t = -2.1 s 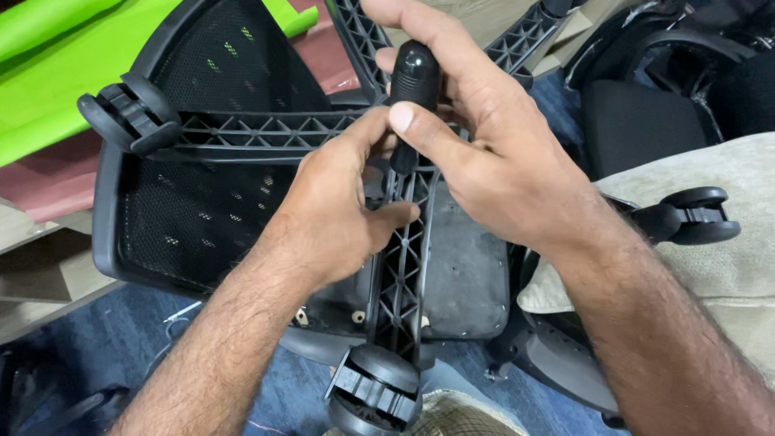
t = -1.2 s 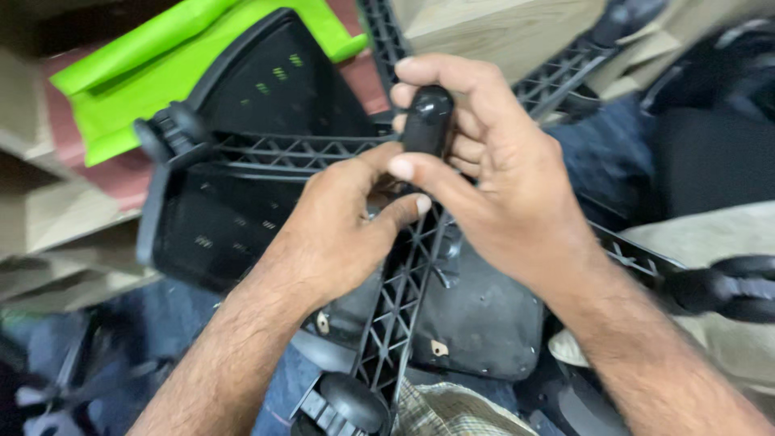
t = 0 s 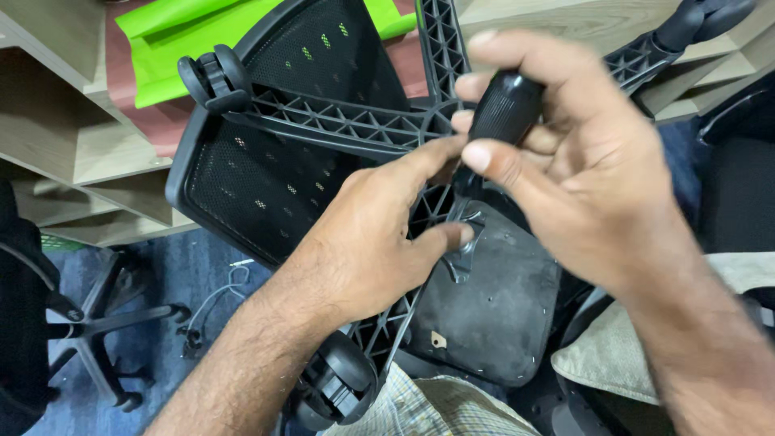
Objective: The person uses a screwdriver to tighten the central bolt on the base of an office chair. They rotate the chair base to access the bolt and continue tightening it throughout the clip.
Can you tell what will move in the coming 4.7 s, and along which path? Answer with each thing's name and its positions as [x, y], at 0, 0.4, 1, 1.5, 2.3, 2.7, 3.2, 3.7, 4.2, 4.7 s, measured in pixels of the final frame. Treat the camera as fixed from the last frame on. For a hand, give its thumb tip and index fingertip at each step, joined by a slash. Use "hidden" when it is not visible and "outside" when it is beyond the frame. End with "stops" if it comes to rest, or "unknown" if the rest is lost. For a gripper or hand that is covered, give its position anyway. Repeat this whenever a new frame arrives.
black-handled screwdriver: [484, 148] [465, 156] [474, 165] [493, 164] [466, 193] [452, 195] [453, 180] [453, 181] [431, 197] [409, 182]
black five-legged chair base with casters: [460, 136] [447, 153] [451, 151] [476, 158] [493, 158] [486, 158] [463, 168] [479, 167] [487, 155] [489, 157]
left hand: [474, 238]/[471, 137] [462, 219]/[442, 181] [470, 212]/[462, 154] [487, 211]/[483, 171] [449, 223]/[456, 191] [449, 226]/[456, 193] [438, 232]/[445, 193] [441, 221]/[435, 190] [415, 230]/[412, 197] [413, 223]/[403, 203]
right hand: [476, 156]/[490, 52] [437, 148]/[446, 94] [453, 148]/[467, 100] [474, 161]/[487, 101] [458, 209]/[463, 117] [441, 216]/[445, 132] [431, 194]/[443, 108] [444, 196]/[447, 102] [437, 221]/[424, 129] [444, 202]/[407, 129]

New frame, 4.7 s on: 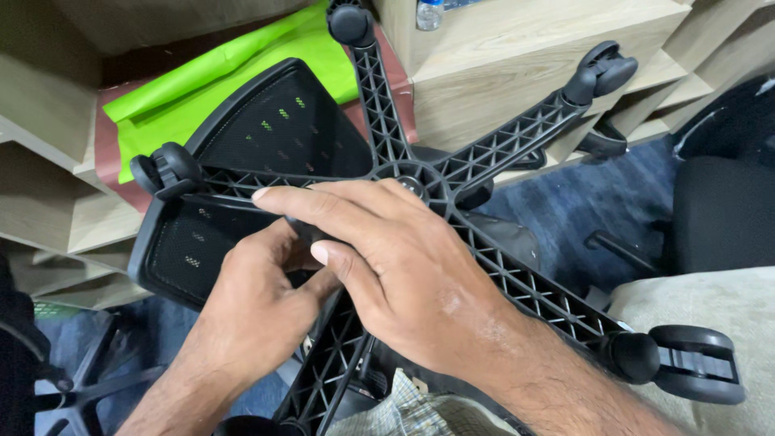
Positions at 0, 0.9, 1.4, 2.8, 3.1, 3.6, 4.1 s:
black-handled screwdriver: [315, 233] [326, 226] [315, 250] [321, 244] [325, 228] [324, 237] [367, 218]
black five-legged chair base with casters: [407, 196] [424, 191] [419, 195] stops
left hand: [339, 266]/[334, 246] [348, 255]/[330, 217] [348, 277]/[341, 247] [339, 268]/[323, 250] [353, 272]/[346, 233] [339, 270]/[323, 243] [358, 263]/[365, 232]
right hand: [326, 252]/[270, 197] [330, 252]/[289, 166] [324, 277]/[291, 214] [324, 254]/[291, 197] [335, 241]/[302, 168] [327, 252]/[306, 185] [343, 239]/[339, 151]

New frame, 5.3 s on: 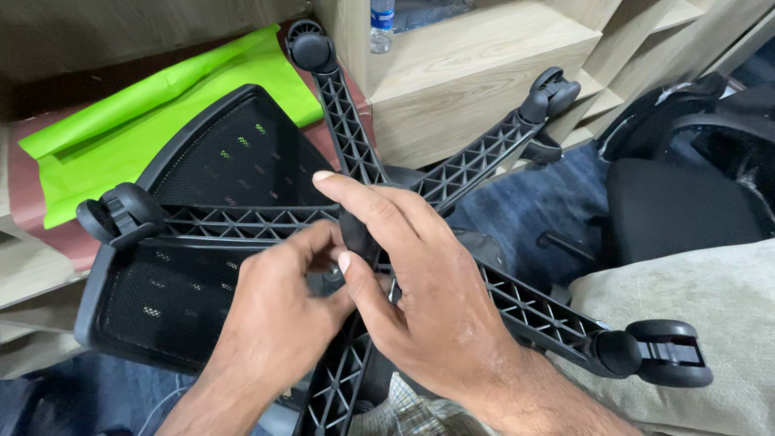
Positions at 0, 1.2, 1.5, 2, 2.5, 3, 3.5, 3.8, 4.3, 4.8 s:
black-handled screwdriver: [360, 242] [339, 253] [327, 242] [314, 248] [308, 241] [302, 251] [299, 248] [307, 258] [297, 284] [320, 275]
black five-legged chair base with casters: [383, 223] [377, 238] [373, 245] [369, 240] [364, 245] [365, 234] [350, 245] [349, 253] [338, 265] [349, 263]
left hand: [360, 275]/[354, 245] [346, 286]/[334, 264] [340, 278]/[332, 251] [320, 281]/[313, 243] [311, 275]/[296, 236] [316, 289]/[312, 259] [324, 276]/[307, 253] [312, 307]/[314, 287] [319, 314]/[321, 272] [338, 293]/[331, 259]
right hand: [350, 265]/[332, 176] [328, 282]/[305, 186] [312, 278]/[283, 166] [298, 277]/[263, 177] [292, 266]/[266, 159] [268, 280]/[253, 202] [233, 279]/[225, 227] [265, 275]/[257, 241] [259, 315]/[223, 259] [294, 314]/[255, 254]

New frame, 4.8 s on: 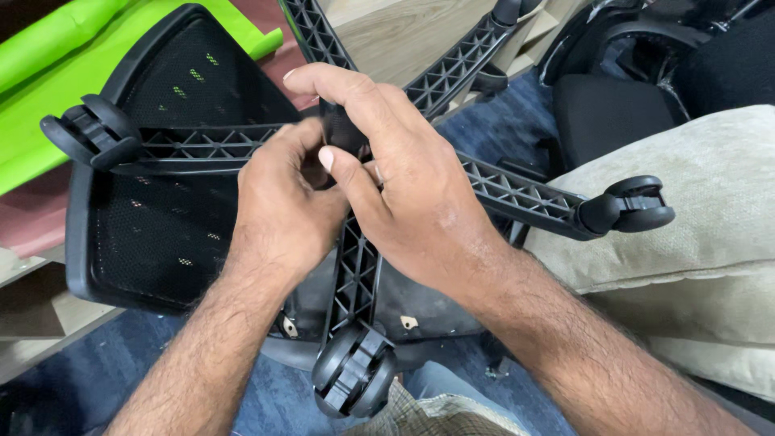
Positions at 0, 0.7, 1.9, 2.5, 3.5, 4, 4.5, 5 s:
black-handled screwdriver: [345, 139] [344, 118] [360, 115] [348, 118] [341, 98] [384, 74] [393, 79] [325, 82]
black five-legged chair base with casters: [361, 143] [386, 123] [391, 122] [380, 116] [357, 121] [360, 121] [364, 114] [355, 121]
left hand: [355, 174]/[342, 143] [349, 156]/[342, 125] [363, 161]/[347, 150] [356, 166]/[344, 147] [370, 195]/[338, 135] [349, 215]/[316, 148] [350, 205]/[323, 147] [340, 210]/[325, 161]
right hand: [335, 161]/[302, 80] [341, 127]/[316, 40] [352, 126]/[338, 49] [333, 129]/[318, 52] [334, 113]/[325, 26] [369, 94]/outside [379, 100]/[417, 19] [316, 85]/[298, 21]

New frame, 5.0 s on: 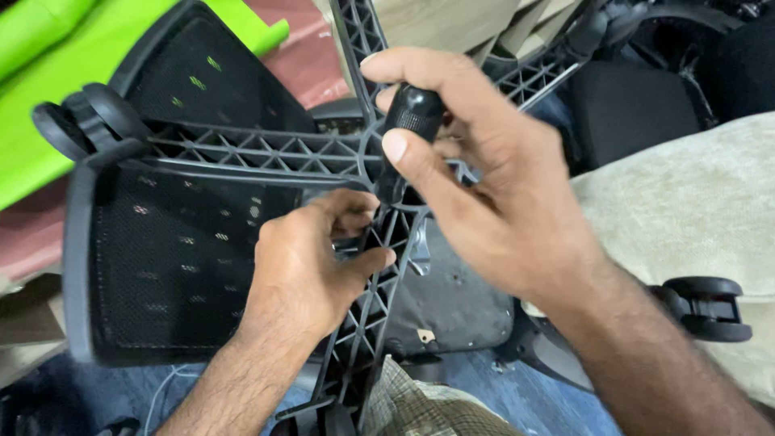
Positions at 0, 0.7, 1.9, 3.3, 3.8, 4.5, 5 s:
black-handled screwdriver: [403, 145] [365, 154] [440, 153] [420, 159] [512, 116] [431, 165] [407, 178]
black five-legged chair base with casters: [406, 157] [385, 163] [418, 157] [410, 154] [410, 152] [401, 160] [393, 162]
left hand: [386, 258]/[368, 199] [362, 269]/[361, 199] [392, 274]/[374, 197] [398, 273]/[367, 202] [396, 262]/[366, 199] [381, 269]/[359, 205] [375, 274]/[350, 208]
right hand: [389, 147]/[378, 73] [344, 156]/[365, 58] [409, 153]/[409, 75] [399, 183]/[427, 27] [504, 114]/[582, 6] [402, 170]/[404, 86] [376, 185]/[368, 114]

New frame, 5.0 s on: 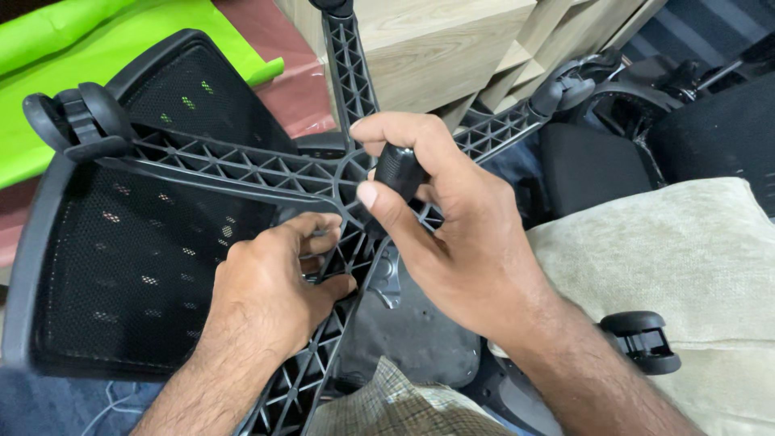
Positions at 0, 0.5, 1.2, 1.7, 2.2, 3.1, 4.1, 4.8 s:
black-handled screwdriver: [390, 188] [389, 199] [382, 209] [427, 220] [415, 201] [416, 178] [435, 201] [477, 176]
black five-legged chair base with casters: [375, 184] [372, 191] [373, 190] [398, 185] [400, 185] [387, 183] [393, 188] [395, 185]
left hand: [350, 288]/[331, 224] [351, 288]/[333, 228] [348, 288]/[343, 229] [356, 281]/[347, 242] [362, 289]/[361, 237] [340, 292]/[364, 239] [342, 291]/[355, 242] [352, 280]/[350, 233]
right hand: [362, 192]/[360, 129] [379, 206]/[361, 164] [368, 215]/[323, 172] [383, 218]/[370, 200] [383, 207]/[381, 145] [389, 182]/[403, 96] [410, 206]/[461, 126] [465, 189]/[540, 125]

